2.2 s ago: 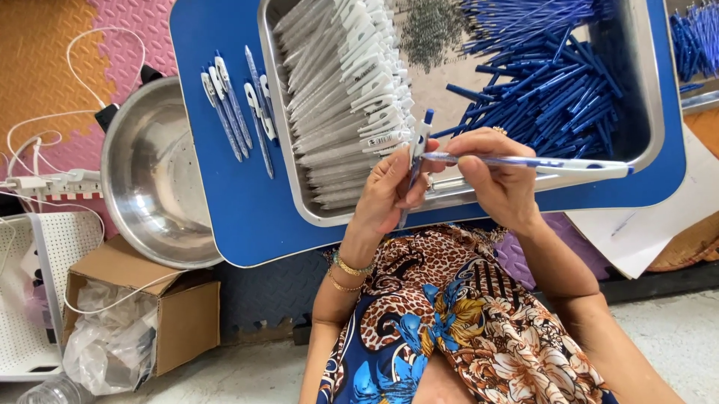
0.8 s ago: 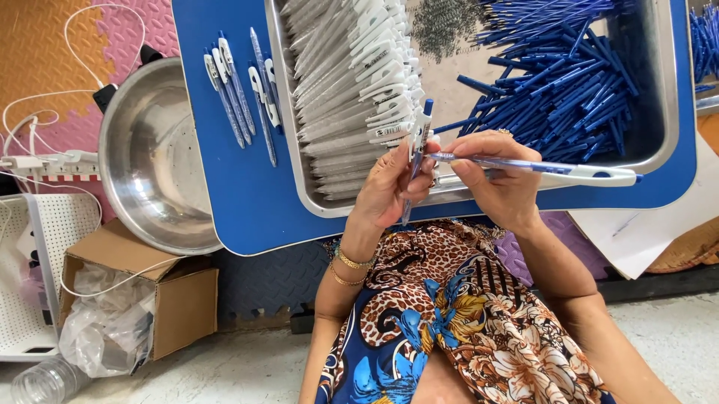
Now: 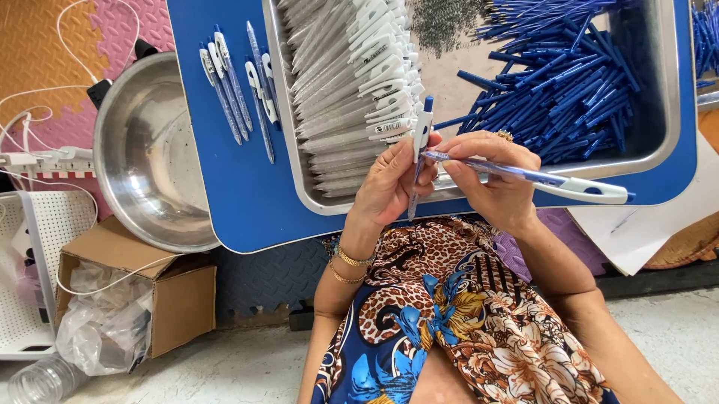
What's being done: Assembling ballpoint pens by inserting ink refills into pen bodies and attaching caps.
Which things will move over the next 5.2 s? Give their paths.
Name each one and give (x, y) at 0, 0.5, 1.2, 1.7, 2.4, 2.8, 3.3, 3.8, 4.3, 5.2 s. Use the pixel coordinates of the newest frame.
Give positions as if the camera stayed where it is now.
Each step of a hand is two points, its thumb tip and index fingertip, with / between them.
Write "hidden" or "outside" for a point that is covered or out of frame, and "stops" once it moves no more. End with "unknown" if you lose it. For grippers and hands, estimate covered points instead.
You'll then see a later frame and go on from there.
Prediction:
assembled blue and white pen: (528, 176) (532, 178) (536, 176) (533, 174) (531, 148) (508, 213) (513, 213) (537, 131) (493, 129) (476, 107)
clear pen barrel with white clip: (419, 160) (416, 165) (423, 163) (422, 164) (415, 165) (413, 166) (414, 163) (422, 173) (420, 176) (425, 186)
dark blue plunger tube: (428, 105) (424, 112) (434, 111) (431, 114) (415, 122) (412, 119) (419, 113) (436, 132) (439, 137) hidden
left hand: (410, 145)/(435, 137) (409, 148)/(436, 138) (414, 146)/(442, 137) (414, 147)/(439, 138) (412, 157)/(428, 143) (408, 155)/(420, 144) (408, 146)/(429, 141) (417, 161)/(445, 150) (415, 162)/(438, 149) (424, 176)/(437, 137)
right hand: (440, 161)/(447, 154) (442, 163)/(449, 155) (448, 159)/(454, 156) (445, 160)/(452, 157) (442, 157)/(444, 151) (434, 179)/(438, 174) (447, 188)/(443, 174) (488, 125)/(457, 110) (454, 132)/(439, 122) (443, 135)/(448, 133)

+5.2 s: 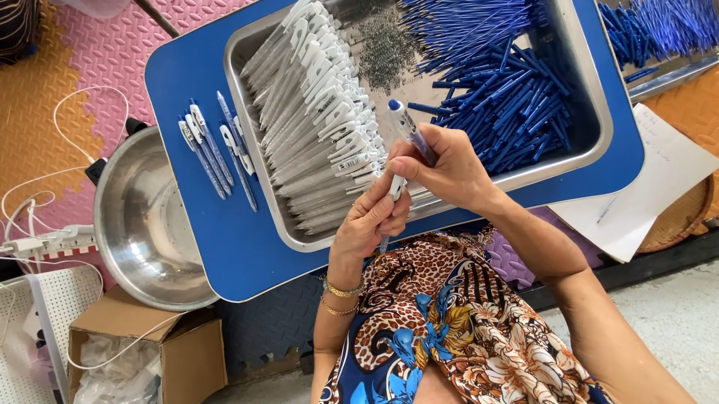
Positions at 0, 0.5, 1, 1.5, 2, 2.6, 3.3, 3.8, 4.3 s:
assembled blue and white pen: (413, 135) (408, 134) (409, 142) (417, 142) (423, 155) (430, 168) (440, 170) (461, 153) (438, 163)
clear pen barrel with white clip: (391, 210) (391, 211) (391, 211) (393, 213) (393, 227) (395, 228) (394, 230) (397, 237) (390, 230)
dark blue plunger tube: hidden hidden hidden hidden (410, 193) (411, 203) (423, 194) (428, 193) (417, 192)
left hand: (388, 201)/(393, 165) (388, 201)/(392, 167) (387, 202)/(393, 168) (389, 206)/(395, 170) (393, 216)/(405, 176) (390, 222)/(403, 190) (395, 223)/(413, 189) (402, 228)/(418, 197) (406, 215)/(416, 194)
right hand: (390, 164)/(395, 160) (392, 164)/(391, 164) (398, 170)/(392, 168) (405, 173)/(399, 163) (411, 183)/(401, 182) (414, 186)/(401, 192) (415, 197)/(409, 189) (420, 189)/(428, 178) (412, 192)/(414, 178)

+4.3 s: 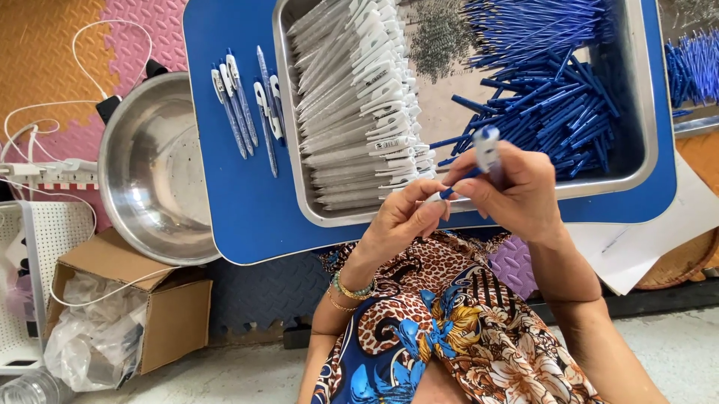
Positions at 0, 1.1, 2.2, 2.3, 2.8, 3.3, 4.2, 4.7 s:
assembled blue and white pen: (489, 157) (506, 108) (587, 72) (582, 78) (595, 96) (492, 143) (488, 140) (482, 141)
clear pen barrel with white clip: (418, 218) (414, 213) (408, 203) (408, 204) (412, 195) (381, 187) (381, 177) (373, 174)
dark blue plunger tube: (461, 183) (467, 147) hidden hidden hidden hidden hidden hidden
left hand: (438, 205)/(451, 186) (417, 190)/(438, 165) (413, 182)/(432, 169) (415, 184)/(433, 172) (425, 196)/(438, 169) (423, 177)/(436, 172) (419, 168)/(429, 170) (427, 164)/(419, 176)
right hand: (455, 182)/(460, 168) (472, 133)/(474, 125) (577, 98)/(585, 97) (574, 103)/(583, 100) (552, 112)/(546, 128) (460, 160)/(429, 164) (455, 154)/(434, 150) (449, 158)/(429, 152)

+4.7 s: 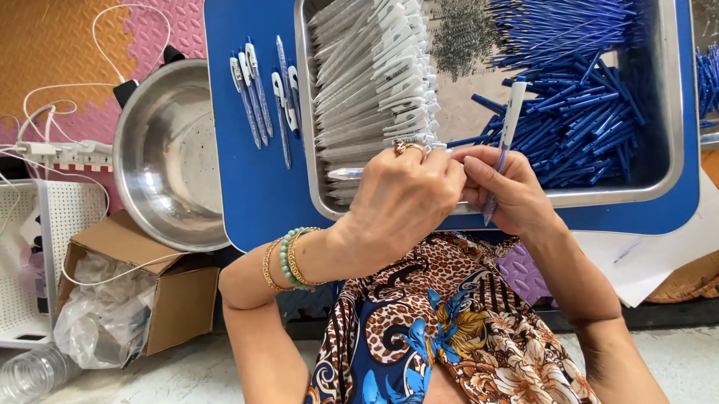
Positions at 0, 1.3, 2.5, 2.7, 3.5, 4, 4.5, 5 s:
assembled blue and white pen: (506, 146) (567, 126) (610, 82) (592, 90) (528, 133) (534, 131) (565, 112) (633, 84)
clear pen barrel with white clip: (393, 174) (418, 184) (424, 207) (425, 209) (426, 211) (427, 211) (426, 212) (357, 64)
thin blue ink refill: hidden (490, 162) (514, 131) (505, 139) (505, 136) (519, 132) (519, 136) (568, 100)
left hand: (449, 166)/(441, 178) (438, 191)/(470, 162) (445, 182)/(470, 164) (447, 175)/(465, 174) (455, 178)/(466, 174) (456, 180)/(469, 177) (457, 186)/(472, 178) (373, 67)/(374, 42)
right hand: (470, 161)/(450, 154) (491, 157)/(496, 156) (525, 106)/(526, 124) (512, 117)/(508, 131) (483, 160)/(475, 153) (497, 152)/(486, 146) (517, 133)/(504, 135) (562, 99)/(551, 108)

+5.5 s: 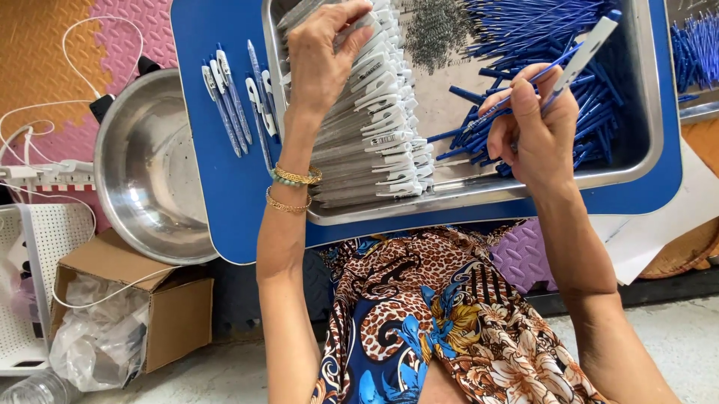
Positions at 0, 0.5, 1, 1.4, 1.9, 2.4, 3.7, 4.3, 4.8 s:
assembled blue and white pen: (580, 62) (574, 64) (575, 65) (573, 91) (560, 135) (578, 134) (606, 117) (605, 99) (573, 115)
thin blue ink refill: (522, 90) (519, 91) (522, 90) (519, 111) (513, 141) (503, 156) (505, 154) (503, 148) (499, 152)
left hand: (372, 30)/(367, 2) (379, 30)/(376, 6) (382, 196)/(434, 204) (372, 269)/(422, 245) (451, 198)/(455, 170) (441, 187)/(446, 178) (441, 187)/(454, 166) (434, 182)/(443, 162) (437, 185)/(445, 166)
right hand: (521, 80)/(512, 98) (516, 83)/(506, 104) (518, 83)/(511, 97) (514, 108)/(507, 117) (496, 145)/(496, 144) (492, 151)/(491, 145) (533, 131)/(518, 139) (540, 118)/(519, 130) (512, 137)/(512, 143)

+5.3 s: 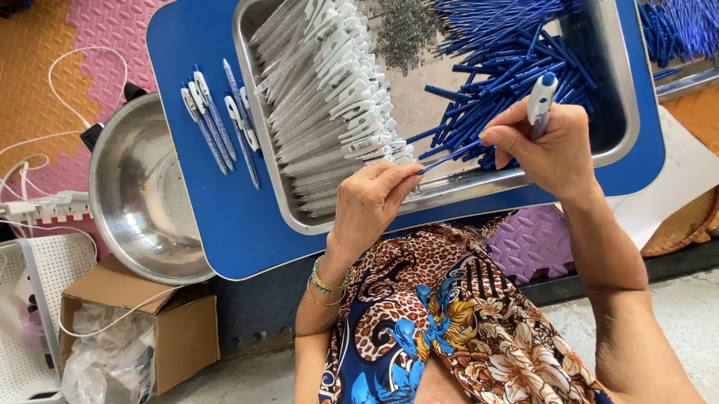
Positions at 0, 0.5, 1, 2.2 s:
assembled blue and white pen: (540, 104) (524, 102) (507, 106) (491, 114)
thin blue ink refill: (472, 146) (476, 143) (468, 145) (477, 129)
left hand: (418, 180)/(419, 165) (414, 177)/(415, 162) (407, 169)/(406, 160) (428, 133)/(427, 133)
right hand: (482, 130)/(487, 135) (493, 125)/(499, 132) (481, 134)/(489, 136) (484, 126)/(485, 120)

